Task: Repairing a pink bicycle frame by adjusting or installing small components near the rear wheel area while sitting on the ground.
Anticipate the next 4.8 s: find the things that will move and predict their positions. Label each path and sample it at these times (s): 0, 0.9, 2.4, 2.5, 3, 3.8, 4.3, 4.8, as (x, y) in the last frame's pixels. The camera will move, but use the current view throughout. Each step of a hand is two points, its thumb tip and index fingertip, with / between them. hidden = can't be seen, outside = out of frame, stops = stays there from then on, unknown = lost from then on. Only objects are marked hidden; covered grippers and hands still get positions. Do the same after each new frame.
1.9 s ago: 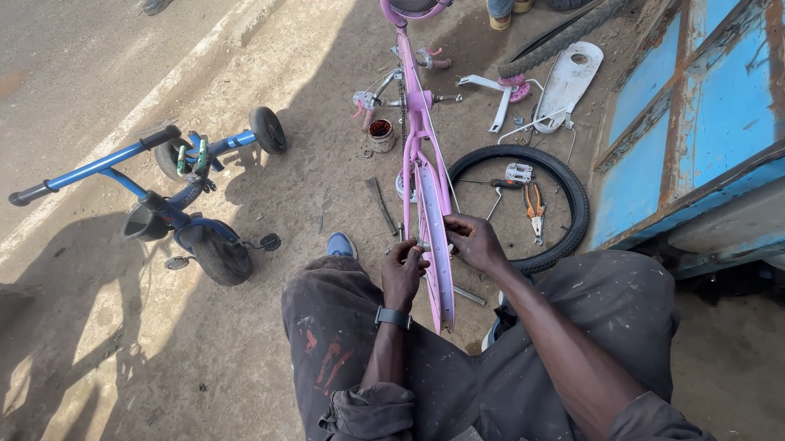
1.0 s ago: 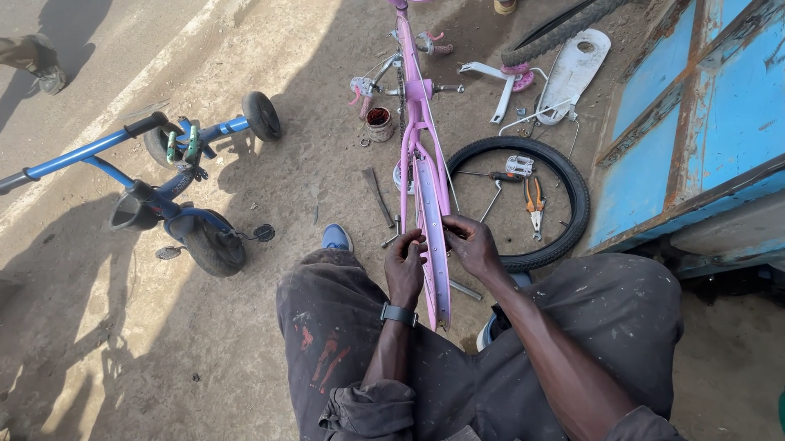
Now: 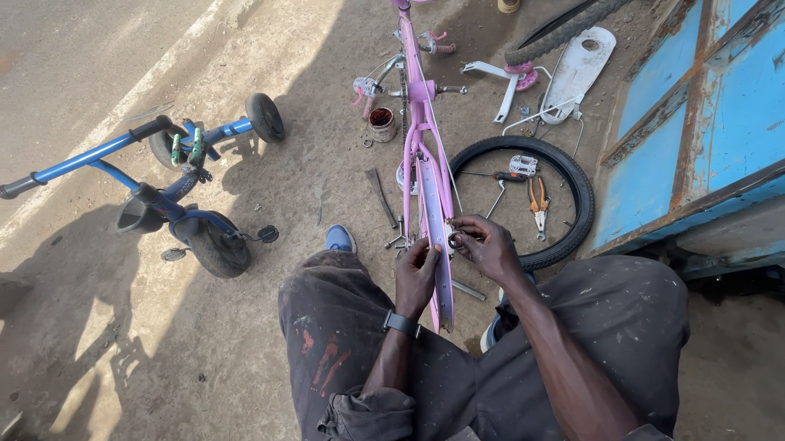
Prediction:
pink spoked wheel rim without tire: (437, 245) (442, 247) (431, 250) (434, 253) (440, 256) (459, 254) (446, 250) (439, 249)
left hand: (435, 247)/(437, 236) (451, 270)/(423, 239) (433, 269)/(428, 223) (435, 270)/(429, 224) (447, 271)/(432, 224) (451, 258)/(442, 218) (454, 271)/(434, 226) (454, 270)/(428, 224)
right hand: (458, 238)/(452, 225) (453, 233)/(446, 224) (440, 222)/(431, 202) (440, 223)/(431, 205) (446, 216)/(437, 204) (447, 211)/(438, 203) (438, 221)/(434, 212) (436, 223)/(434, 219)

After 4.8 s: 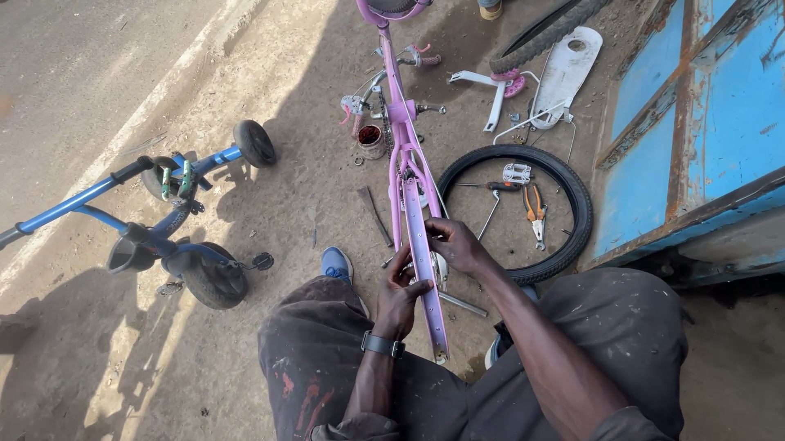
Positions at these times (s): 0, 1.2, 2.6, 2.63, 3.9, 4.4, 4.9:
pink spoked wheel rim without tire: (424, 267) (429, 264) (425, 263) (424, 265) (415, 235) (425, 268) (425, 267)
left hand: (439, 288)/(411, 242) (409, 201)/(403, 190) (424, 256)/(408, 225) (424, 257)/(408, 226) (424, 243)/(420, 222) (432, 267)/(428, 232) (352, 236)/(367, 232)
right hand: (420, 241)/(417, 237) (416, 199)/(409, 190) (420, 231)/(416, 222) (418, 231)/(415, 223) (422, 244)/(421, 230) (424, 243)/(427, 222) (422, 231)/(421, 214)

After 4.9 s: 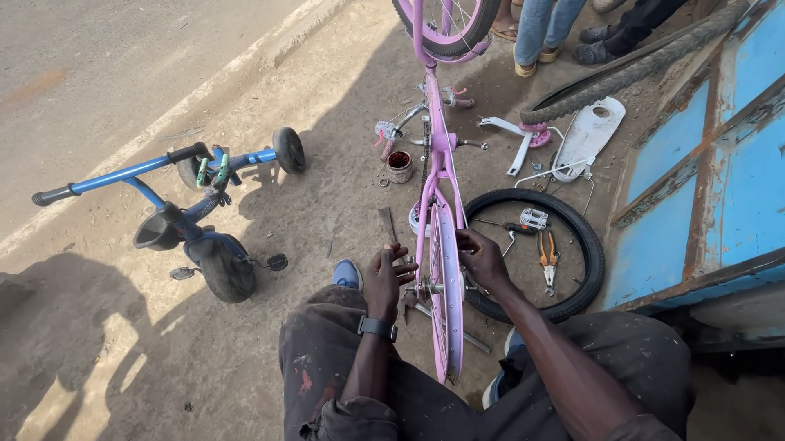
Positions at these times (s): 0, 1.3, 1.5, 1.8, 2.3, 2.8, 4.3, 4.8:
left hand: (386, 245)/(398, 245) (426, 261)/(429, 256) (436, 273)/(434, 268) (435, 279)/(437, 274) (421, 284)/(420, 279) (438, 275)/(444, 283) (454, 305)/(456, 280) (454, 295)/(441, 270)
right hand: (450, 252)/(451, 236) (445, 283)/(456, 285) (443, 289)/(462, 296) (441, 316)/(445, 302) (447, 223)/(455, 226) (447, 295)/(461, 298) (454, 296)/(452, 265) (452, 296)/(449, 270)

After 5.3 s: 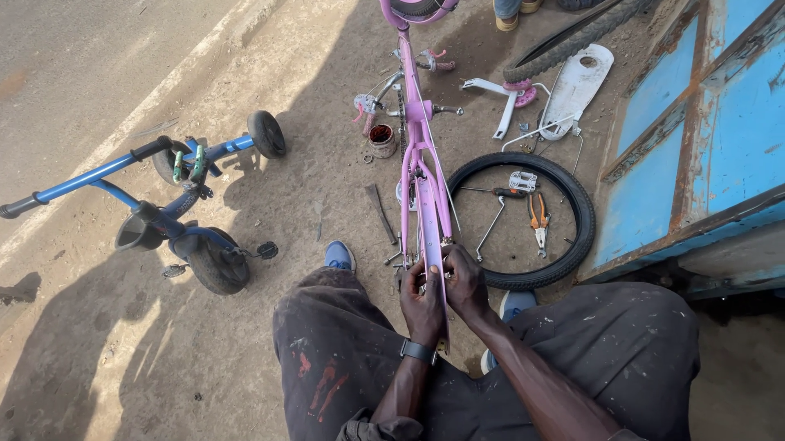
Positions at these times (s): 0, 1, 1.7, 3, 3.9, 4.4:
left hand: (434, 271)/(426, 261) (433, 286)/(433, 259) (443, 283)/(434, 265) (420, 300)/(416, 283) (425, 292)/(418, 279) (423, 274)/(418, 263)
right hand: (429, 262)/(446, 271) (455, 283)/(452, 281) (451, 266)/(448, 262) (487, 243)/(486, 238) (483, 246)/(482, 238) (479, 248)/(478, 242)

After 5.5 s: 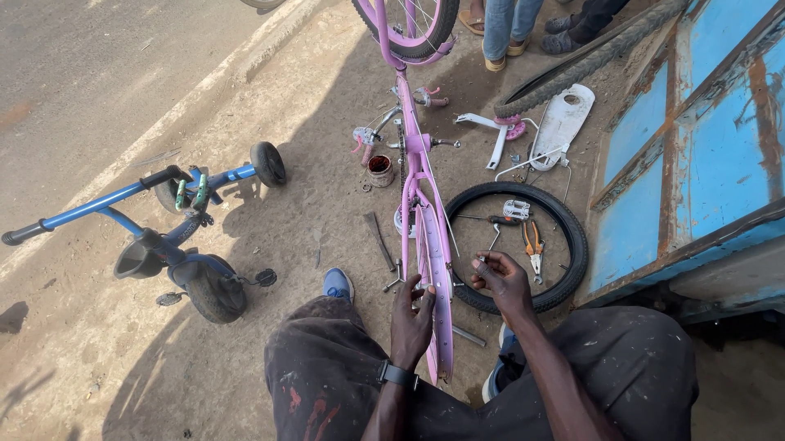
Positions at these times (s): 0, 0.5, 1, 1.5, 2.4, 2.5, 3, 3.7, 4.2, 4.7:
left hand: (434, 291)/(422, 276) (438, 294)/(427, 280) (443, 308)/(439, 301) (442, 317)/(431, 280) (445, 320)/(438, 308) (444, 314)/(430, 295) (442, 292)/(435, 276) (449, 361)/(445, 356) (442, 350)/(442, 337) (434, 272)/(431, 263)

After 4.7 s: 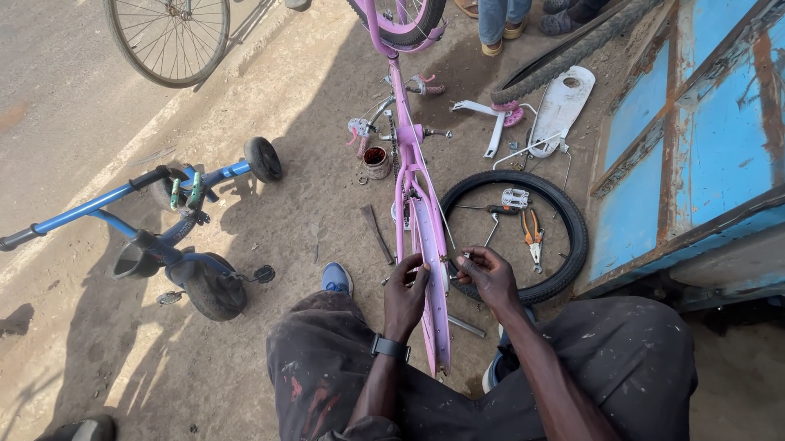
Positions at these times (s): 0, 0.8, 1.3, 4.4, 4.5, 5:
left hand: (425, 267)/(423, 257) (420, 236)/(418, 228) (427, 258)/(426, 254) (541, 307)/(552, 280) (530, 301)/(534, 269) (325, 366)/(326, 335)
right hand: (461, 261)/(465, 252) (468, 261)/(472, 252) (467, 261)/(470, 251) (656, 372)/(644, 340) (590, 348)/(572, 321) (359, 251)/(351, 259)

